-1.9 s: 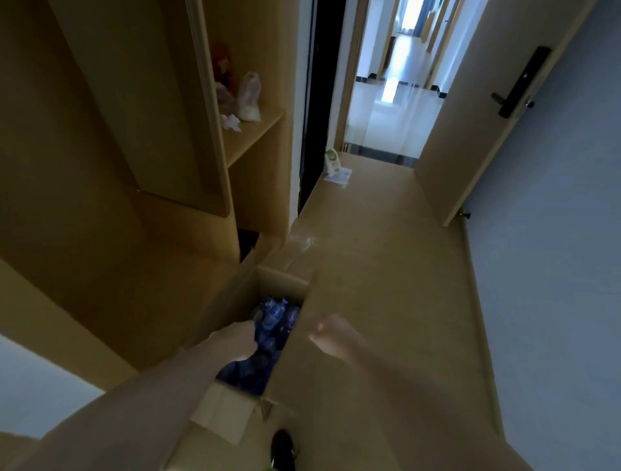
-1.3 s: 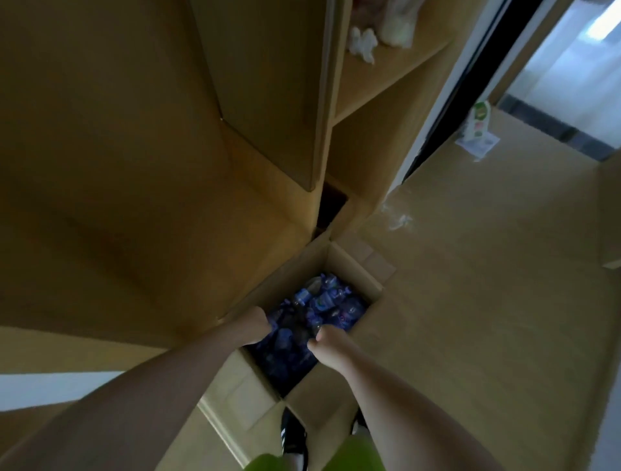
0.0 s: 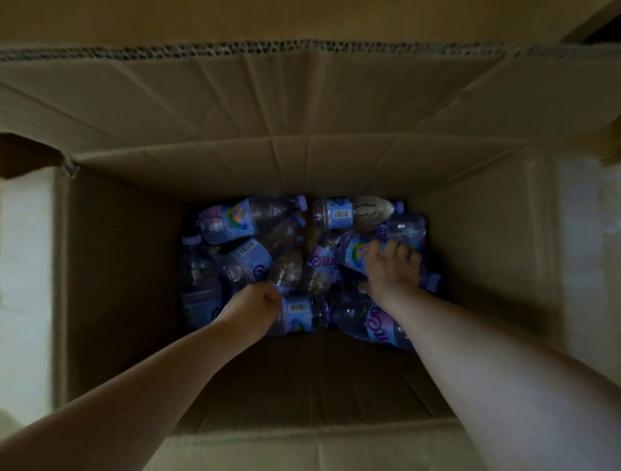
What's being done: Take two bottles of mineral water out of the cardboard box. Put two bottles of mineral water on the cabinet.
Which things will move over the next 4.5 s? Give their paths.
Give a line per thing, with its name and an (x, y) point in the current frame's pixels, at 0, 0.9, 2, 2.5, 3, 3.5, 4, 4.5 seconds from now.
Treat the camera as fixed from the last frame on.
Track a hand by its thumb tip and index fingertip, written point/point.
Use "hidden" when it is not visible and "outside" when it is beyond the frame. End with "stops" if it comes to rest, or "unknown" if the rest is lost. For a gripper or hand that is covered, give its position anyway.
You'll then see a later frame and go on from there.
clear water bottle with blue cap: (380, 260) (291, 286) (222, 323) hidden hidden hidden hidden hidden
clear water bottle with blue cap: (374, 322) (374, 322) (372, 328) outside hidden hidden hidden hidden
left hand: (272, 298)/(283, 303) (307, 308)/(280, 279) (243, 333)/(250, 340) unknown
right hand: (370, 287)/(376, 244) (324, 264)/(315, 235) (337, 346)/(359, 304) outside/(171, 465) unknown

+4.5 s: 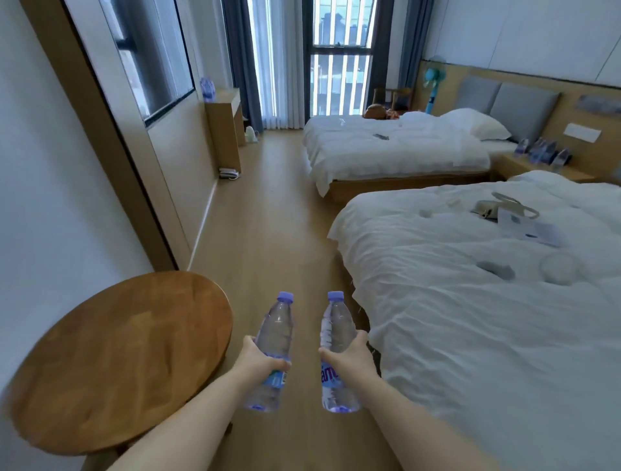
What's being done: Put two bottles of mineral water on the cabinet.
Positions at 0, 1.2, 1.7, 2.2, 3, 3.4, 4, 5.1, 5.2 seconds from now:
clear water bottle with blue cap: (272, 353) (270, 170) (259, 140) (254, 117) (251, 100) (249, 89) (246, 87) (219, 86) (217, 84)
clear water bottle with blue cap: (339, 353) (294, 156) (280, 130) (270, 111) (264, 96) (260, 88) (254, 84) (221, 82) (219, 82)
left hand: (292, 366)/(265, 343) (280, 168)/(270, 175) (268, 139)/(258, 143) (261, 118)/(252, 120) (255, 101)/(248, 101) (253, 90)/(246, 90) (249, 86)/(244, 88) (220, 85)/(217, 86) (219, 83)/(215, 84)
right hand: (320, 347)/(347, 334) (287, 159)/(297, 158) (273, 133)/(282, 133) (264, 114)/(272, 115) (260, 99)/(265, 98) (257, 90)/(262, 91) (251, 86)/(255, 86) (221, 82)/(218, 86) (219, 81)/(216, 86)

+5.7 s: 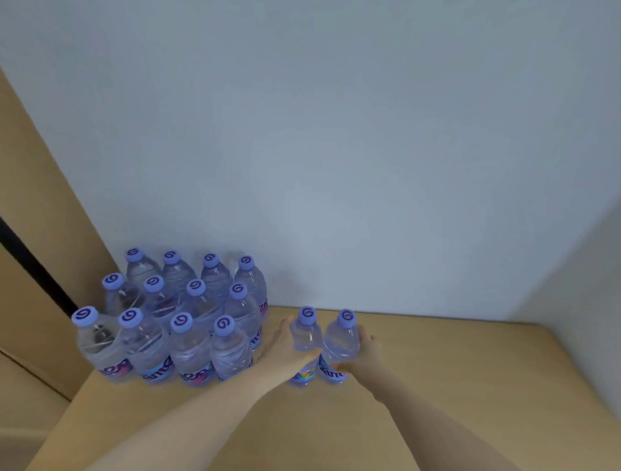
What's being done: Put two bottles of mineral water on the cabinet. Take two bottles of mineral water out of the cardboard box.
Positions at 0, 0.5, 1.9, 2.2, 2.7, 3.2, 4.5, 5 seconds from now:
clear water bottle with blue cap: (305, 348) (302, 337) (283, 290) (283, 290) (283, 293) (283, 293) hidden hidden
clear water bottle with blue cap: (339, 348) (336, 339) (314, 295) (315, 295) (315, 295) (315, 295) hidden hidden
left hand: (317, 348)/(305, 335) (311, 337)/(296, 330) (297, 289)/(277, 299) (296, 289)/(284, 294) (294, 317)/(293, 319) (290, 371)/(297, 369) unknown
right hand: (334, 361)/(344, 332) (327, 347)/(344, 325) (315, 304)/(324, 288) (315, 303)/(327, 288) (327, 311)/(329, 305) (308, 364)/(304, 371) outside unknown

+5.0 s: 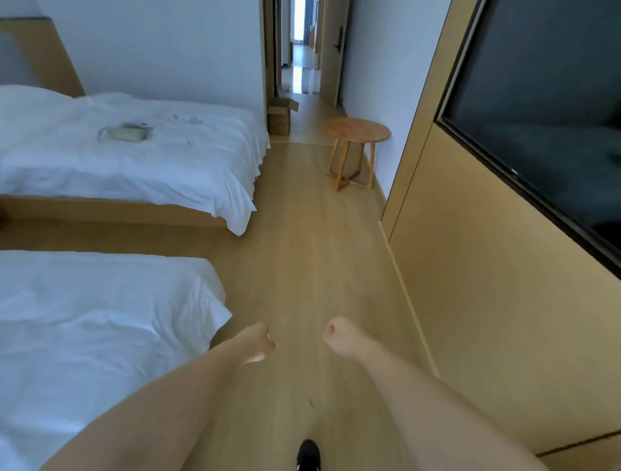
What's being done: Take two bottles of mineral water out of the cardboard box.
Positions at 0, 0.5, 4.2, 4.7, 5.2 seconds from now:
left hand: (266, 340)/(268, 349) (254, 231)/(254, 237) unknown
right hand: (325, 334)/(327, 346) (299, 217)/(303, 226) unknown

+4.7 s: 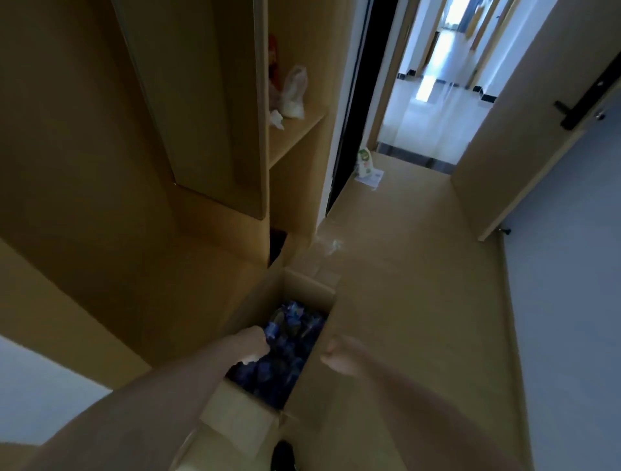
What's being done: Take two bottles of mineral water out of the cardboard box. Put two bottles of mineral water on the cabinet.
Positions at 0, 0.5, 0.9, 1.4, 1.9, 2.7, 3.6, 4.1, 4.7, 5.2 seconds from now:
clear water bottle with blue cap: hidden hidden (288, 364) (288, 364) (292, 373) (276, 334) (282, 356) (281, 363) (263, 328) (260, 363)
clear water bottle with blue cap: hidden hidden hidden (314, 324) (314, 324) (314, 324) (311, 337) (308, 334) (268, 325) (249, 340)

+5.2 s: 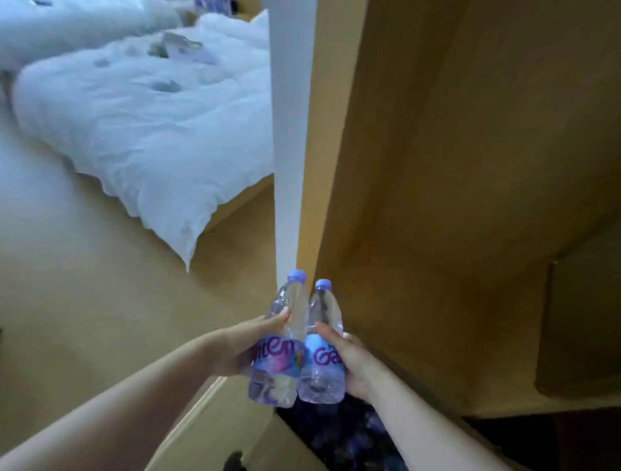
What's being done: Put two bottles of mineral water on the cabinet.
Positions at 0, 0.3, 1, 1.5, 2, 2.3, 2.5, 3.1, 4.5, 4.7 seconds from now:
clear water bottle with blue cap: (281, 340) (114, 306) outside outside outside outside outside outside outside outside
clear water bottle with blue cap: (322, 343) (200, 300) outside outside outside outside outside outside outside outside
left hand: (298, 317)/(300, 338) (137, 278)/(158, 281) outside outside outside outside outside outside outside outside
right hand: (308, 328)/(304, 334) (154, 287)/(175, 296) outside outside outside outside outside outside outside outside

